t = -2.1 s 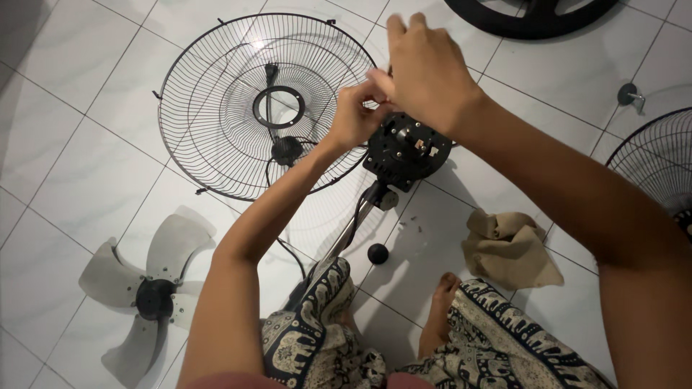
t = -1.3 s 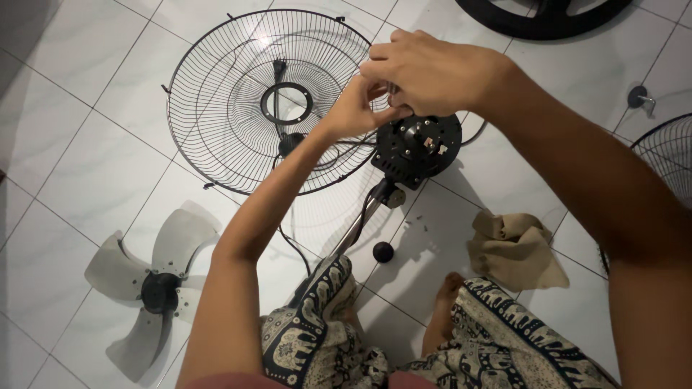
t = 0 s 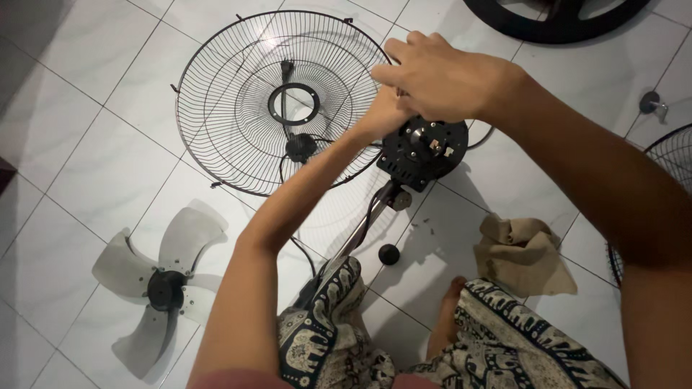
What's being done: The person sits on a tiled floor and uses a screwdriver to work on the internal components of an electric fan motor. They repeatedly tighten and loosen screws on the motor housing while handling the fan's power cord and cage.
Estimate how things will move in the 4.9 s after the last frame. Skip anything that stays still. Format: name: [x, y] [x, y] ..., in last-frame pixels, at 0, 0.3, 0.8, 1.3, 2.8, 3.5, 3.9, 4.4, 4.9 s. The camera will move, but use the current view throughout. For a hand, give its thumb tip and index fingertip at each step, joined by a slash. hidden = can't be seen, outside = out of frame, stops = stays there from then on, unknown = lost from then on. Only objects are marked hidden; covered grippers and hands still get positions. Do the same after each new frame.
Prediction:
red and white handled screwdriver: [400, 93] [406, 75] [409, 79] [413, 83] [409, 83] [383, 76] [428, 85] [440, 102] [395, 98]
left hand: [424, 99]/[425, 82] [435, 95]/[424, 99] [435, 90]/[432, 81] [435, 100]/[439, 90] [412, 93]/[412, 85] [402, 104]/[398, 94] [412, 153]/[407, 116] [412, 146]/[406, 122] [418, 149]/[410, 126]
right hand: [407, 100]/[389, 74] [426, 94]/[415, 77] [386, 96]/[413, 47] [426, 93]/[404, 64] [434, 83]/[391, 75] [369, 93]/[387, 56] [417, 90]/[434, 67] [428, 84]/[431, 101] [391, 104]/[393, 112]

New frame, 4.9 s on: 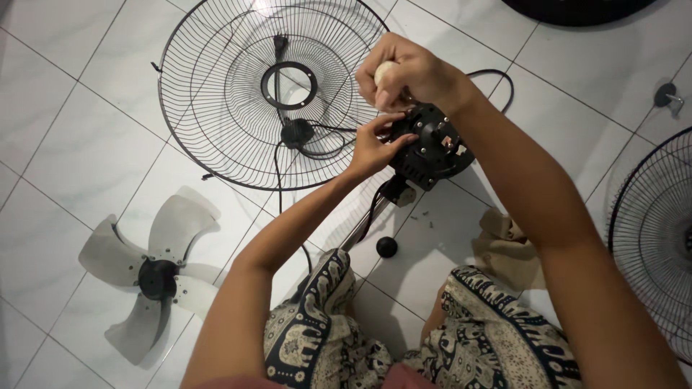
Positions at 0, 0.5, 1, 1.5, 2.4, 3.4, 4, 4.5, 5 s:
red and white handled screwdriver: [391, 89] [418, 59] [446, 96] [448, 60] [481, 93] [412, 68] [423, 71] [417, 80] [445, 75]
right hand: [387, 95]/[389, 103] [404, 73]/[412, 51] [442, 87]/[429, 107] [459, 24]/[446, 28] [485, 92]/[515, 68] [403, 71]/[420, 50] [413, 84]/[432, 58] [439, 31]/[423, 57] [512, 15]/[471, 48]

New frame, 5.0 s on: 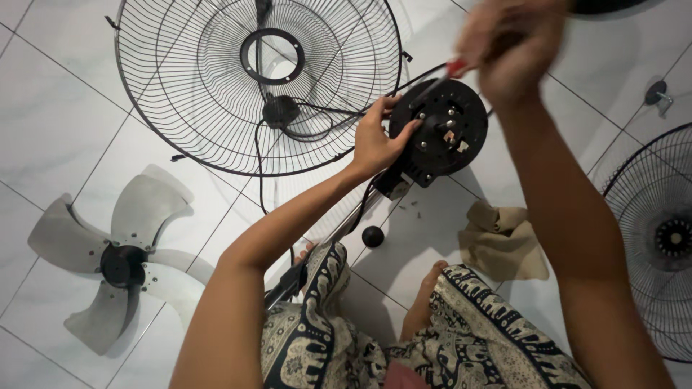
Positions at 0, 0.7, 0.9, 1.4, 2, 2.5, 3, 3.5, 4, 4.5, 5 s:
red and white handled screwdriver: [467, 61] [590, 89] [589, 89] [508, 54] [500, 63] [498, 62] [496, 62] [458, 58] [426, 56] [440, 53] [432, 47]
left hand: [418, 123]/[400, 101] [449, 155]/[446, 140] [446, 152]/[444, 143] [379, 88]/[380, 93] [413, 120]/[405, 89] [414, 117]/[405, 85] [416, 118]/[405, 87] [415, 115]/[406, 84] [413, 112]/[405, 81] [425, 91]/[425, 48] [422, 71]/[428, 69]
right hand: outside/[500, 32] outside/[671, 61] outside/[669, 55] [556, 29]/[555, 38] [510, 43]/[529, 45] [509, 44]/[528, 45] [508, 46]/[528, 44] [441, 62]/[477, 47] [414, 84]/[419, 52] [436, 77]/[429, 47] [438, 66]/[424, 49]

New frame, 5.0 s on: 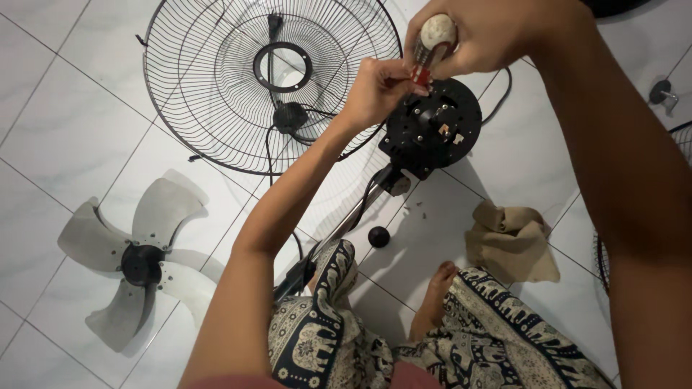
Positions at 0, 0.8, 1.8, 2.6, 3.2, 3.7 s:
red and white handled screwdriver: [426, 63] [418, 65] [434, 46] [395, 43] [479, 126] [534, 198]
black fan motor on metal pole: [432, 126] [432, 126] [432, 126] [432, 126] [456, 152] [485, 177]
left hand: [419, 86]/[425, 84] [418, 88]/[417, 82] [447, 67]/[451, 66] [422, 67]/[421, 71] [443, 161]/[425, 101] [454, 173]/[445, 125]
right hand: [432, 79]/[418, 65] [402, 64]/[438, 30] [415, 52]/[466, 28] [386, 52]/[377, 32] [479, 134]/[499, 121] [536, 214]/[540, 201]

